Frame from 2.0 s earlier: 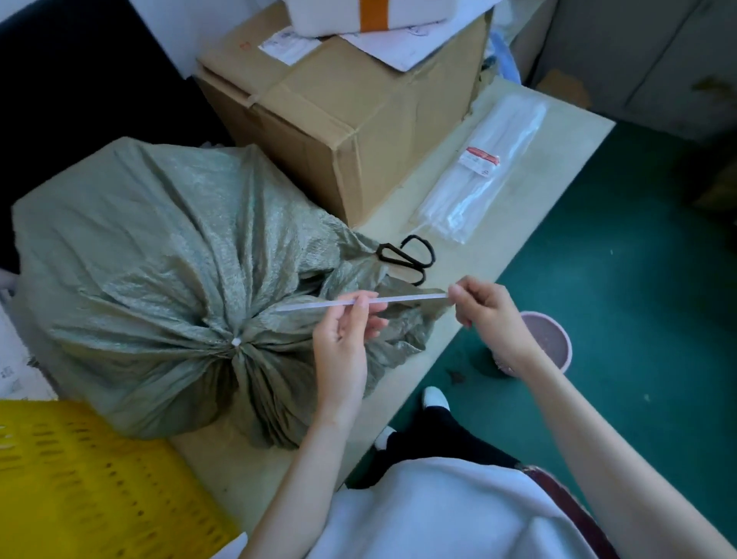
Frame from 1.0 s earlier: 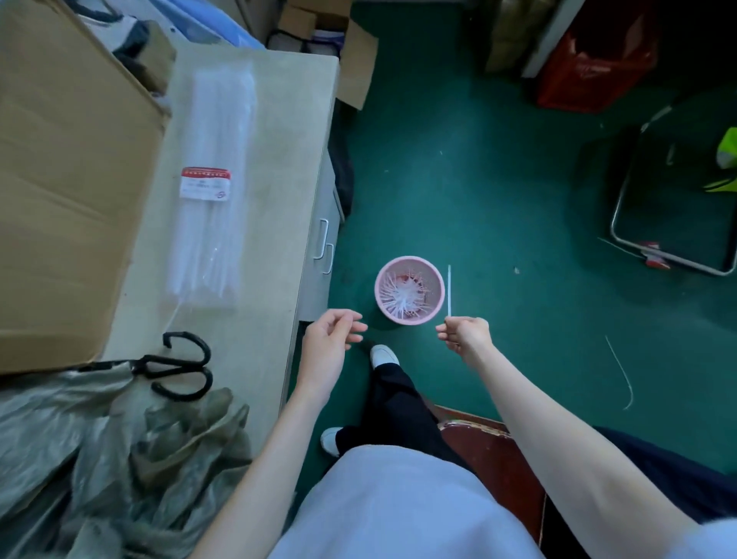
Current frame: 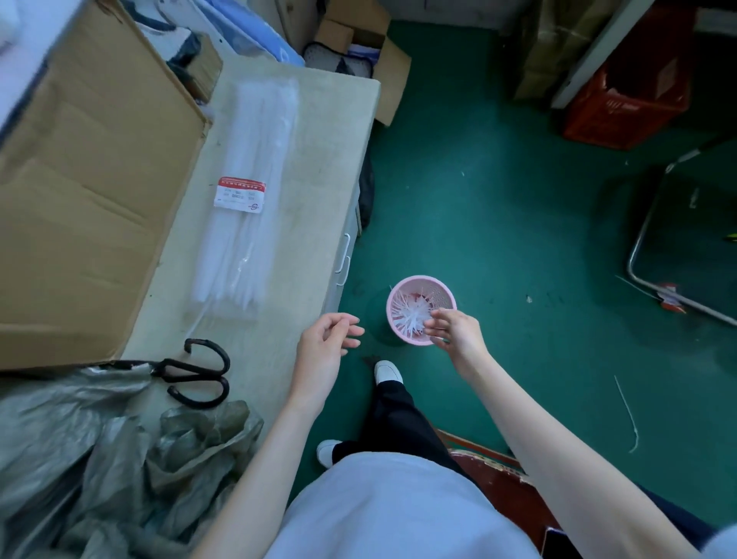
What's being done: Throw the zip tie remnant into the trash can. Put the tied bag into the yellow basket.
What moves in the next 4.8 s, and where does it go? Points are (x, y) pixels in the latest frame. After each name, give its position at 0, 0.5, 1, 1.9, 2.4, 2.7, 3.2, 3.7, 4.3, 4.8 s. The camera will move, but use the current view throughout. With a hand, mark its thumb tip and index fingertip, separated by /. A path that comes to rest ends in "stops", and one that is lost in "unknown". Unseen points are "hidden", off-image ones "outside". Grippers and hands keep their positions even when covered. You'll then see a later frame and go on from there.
tied gray-green woven bag: (104, 473) (104, 473) (104, 473) (84, 400) (60, 408) (54, 412) (52, 411) (44, 417) outside outside
left hand: (343, 322)/(358, 323) (216, 396)/(234, 391) outside outside outside outside outside outside unknown
right hand: (439, 316)/(430, 317) (313, 327)/(308, 343) (74, 477)/(87, 503) outside outside outside (2, 537)/outside outside unknown

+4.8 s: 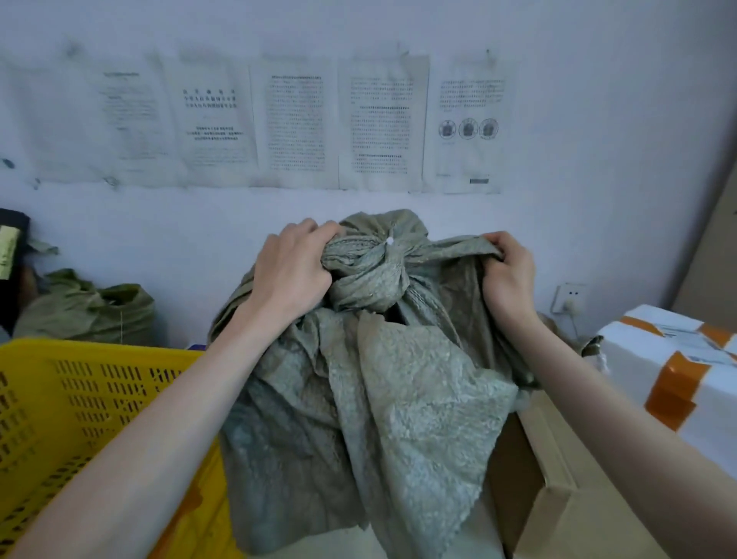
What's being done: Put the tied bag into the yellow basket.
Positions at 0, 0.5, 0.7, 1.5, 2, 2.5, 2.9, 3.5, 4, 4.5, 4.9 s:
tied gray-green woven bag: (371, 363) (325, 338) (284, 337) outside outside outside outside outside (14, 456) outside outside
left hand: (310, 258)/(341, 226) (240, 229)/(269, 187) (180, 232)/(212, 185) outside outside outside outside (23, 370)/(52, 362) (13, 396)/(26, 370) (14, 505)/(44, 457) outside/(45, 445)
right hand: (488, 264)/(470, 247) (456, 211)/(437, 177) (407, 189)/(392, 140) outside outside (109, 397)/(93, 397) (88, 403)/(102, 372) outside/(38, 406) (115, 420)/(118, 401) outside (73, 546)/(111, 499)

